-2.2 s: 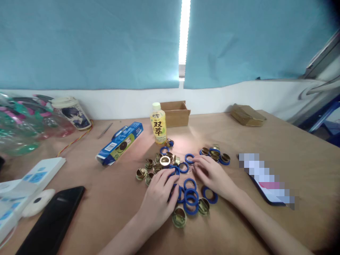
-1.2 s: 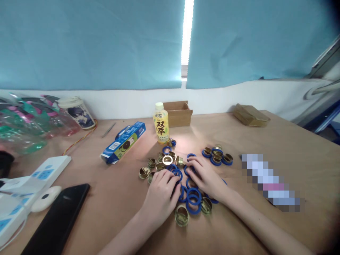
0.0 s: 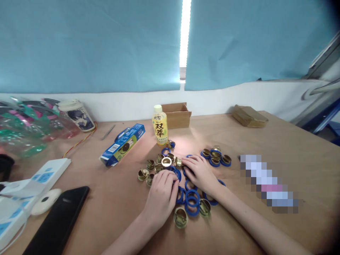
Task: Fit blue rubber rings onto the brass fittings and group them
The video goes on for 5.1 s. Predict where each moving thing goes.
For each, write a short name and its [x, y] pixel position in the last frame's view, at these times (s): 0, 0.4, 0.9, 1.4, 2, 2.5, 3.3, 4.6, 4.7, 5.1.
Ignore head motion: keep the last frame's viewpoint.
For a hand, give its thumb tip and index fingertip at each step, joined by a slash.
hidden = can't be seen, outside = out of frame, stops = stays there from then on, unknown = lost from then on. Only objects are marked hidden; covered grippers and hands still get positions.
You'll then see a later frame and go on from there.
blue rubber ring: [177, 174] [177, 174] [173, 172] [173, 172] [175, 174] [180, 178] [183, 180] [183, 178] [183, 179] [181, 177]
brass fitting: [178, 162] [179, 163] [193, 160] [197, 166] [188, 174] [190, 181] [182, 180] stops
left hand: [175, 181]/[179, 185] [176, 182]/[179, 186] [169, 178]/[174, 178] [167, 179]/[172, 178] [171, 182]/[176, 181] [176, 187]/[180, 182] [180, 187]/[183, 173] [176, 178]/[178, 170] [176, 178]/[177, 171] [174, 178]/[170, 176]
right hand: [186, 168]/[178, 163] [185, 165]/[181, 167] [195, 151]/[194, 157] [191, 155]/[195, 163] [183, 180]/[183, 178] [186, 187]/[179, 176] [188, 189]/[180, 167] [189, 185]/[182, 168] [189, 184]/[182, 167] [185, 180]/[178, 177]

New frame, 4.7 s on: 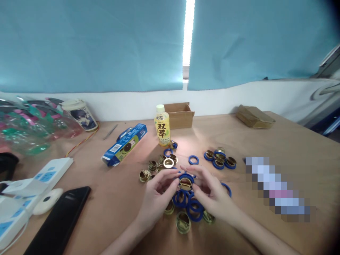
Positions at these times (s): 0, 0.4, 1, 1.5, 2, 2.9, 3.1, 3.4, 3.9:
blue rubber ring: [186, 181] [184, 180] [185, 182] [185, 179] [185, 179] [184, 177] [181, 177] [179, 179] [180, 181]
brass fitting: [185, 184] [184, 183] [185, 187] [185, 181] [185, 180] [184, 184] [181, 183] [179, 178] [180, 180]
left hand: [179, 180]/[180, 173] [176, 180]/[172, 178] [178, 181]/[177, 176] [182, 184]/[182, 173] [182, 184]/[182, 172] [178, 180]/[182, 181] [178, 180]/[181, 170] [185, 186]/[182, 169] [186, 189]/[181, 174]
right hand: [193, 187]/[186, 170] [188, 183]/[181, 179] [189, 187]/[189, 193] [188, 179]/[183, 176] [187, 182]/[183, 177] [191, 180]/[184, 178] [190, 183]/[183, 180] [189, 188]/[181, 183] [203, 171]/[203, 169]

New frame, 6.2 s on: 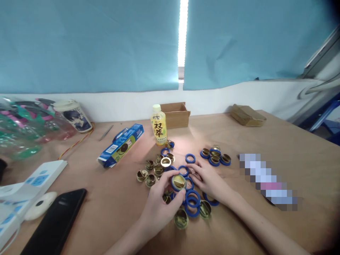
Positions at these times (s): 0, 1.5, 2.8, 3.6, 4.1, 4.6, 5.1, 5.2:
right hand: [192, 174]/[185, 167] [194, 176]/[193, 174] [192, 175]/[194, 173] [194, 172]/[195, 176] [195, 164]/[200, 168] [194, 166]/[198, 169] [192, 172]/[191, 170] [192, 172]/[192, 170]

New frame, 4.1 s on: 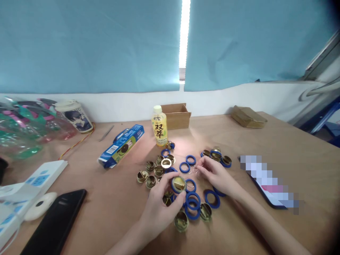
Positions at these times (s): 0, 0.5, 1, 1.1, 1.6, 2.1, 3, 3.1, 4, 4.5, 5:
blue rubber ring: [178, 184] [179, 184] [179, 185] [179, 185] [180, 185] [180, 186] [183, 189] [183, 189] [183, 191] [183, 190] [181, 187]
brass fitting: [178, 183] [179, 183] [179, 184] [179, 184] [180, 184] [180, 185] [184, 189] [184, 189] [181, 192] [181, 191] [181, 187]
thin wire spring clip: [193, 171] [193, 171] [190, 173] [190, 173] [190, 172] [191, 172] [188, 183] [187, 183] hidden hidden hidden
left hand: [182, 190]/[182, 176] [182, 191]/[182, 177] [182, 191]/[182, 177] [182, 191]/[182, 177] [183, 192]/[182, 178] [185, 193]/[182, 177] [187, 199]/[185, 177] [187, 199]/[185, 178] [186, 198]/[186, 179] [185, 196]/[186, 179] [186, 194]/[188, 183]
right hand: [196, 165]/[200, 169] [194, 168]/[199, 170] [193, 174]/[192, 171] [193, 174]/[192, 171] [193, 171]/[193, 170] [193, 169]/[196, 179] [190, 182]/[191, 189] [190, 182]/[191, 188] [185, 188]/[192, 185] [184, 189]/[193, 185] [185, 182]/[187, 179]

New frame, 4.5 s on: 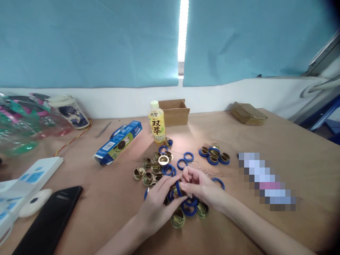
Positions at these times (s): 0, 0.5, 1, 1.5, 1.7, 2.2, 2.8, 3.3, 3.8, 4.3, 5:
blue rubber ring: [179, 188] [177, 185] [178, 185] [178, 184] [180, 189] [176, 191] [202, 151] [203, 143] [202, 146] stops
brass fitting: [177, 189] [177, 185] [178, 184] [178, 184] [178, 190] [176, 190] [203, 150] [204, 143] stops
left hand: [182, 194]/[182, 177] [182, 192]/[185, 181] [178, 183]/[188, 186] [180, 191]/[185, 177] [185, 198]/[187, 181] [175, 193]/[181, 177] [177, 189]/[185, 185] [187, 206]/[192, 201] [188, 211]/[189, 194] [157, 167]/[164, 158] [163, 170]/[165, 172]
right hand: [180, 187]/[190, 183] [182, 180]/[184, 177] [183, 178]/[184, 174] [178, 183]/[185, 177] [183, 188]/[185, 178] [180, 199]/[179, 188] [206, 150]/[207, 153] [209, 144]/[208, 148] [206, 142]/[204, 144] [184, 170]/[170, 170] [174, 179]/[173, 178]

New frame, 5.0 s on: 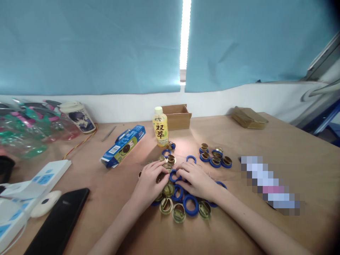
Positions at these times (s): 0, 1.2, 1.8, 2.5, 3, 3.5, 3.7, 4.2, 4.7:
brass fitting: [167, 166] [167, 165] [170, 169] [173, 180] [178, 180] [183, 184] stops
blue rubber ring: [175, 176] [178, 177] [180, 181] [182, 182] stops
left hand: [167, 173]/[169, 175] [169, 167]/[172, 159] [167, 167]/[170, 167] [173, 177]/[180, 186] [179, 182]/[183, 184] [179, 182]/[184, 185] [180, 182]/[184, 185] [182, 185]/[187, 180] [178, 183]/[186, 179]
right hand: [178, 182]/[177, 180] [180, 175]/[178, 174] [187, 176]/[183, 176] [187, 177]/[184, 177] [187, 177]/[182, 172] [187, 173]/[185, 186] [186, 173]/[184, 185] [185, 170]/[187, 184] [186, 177]/[178, 177]

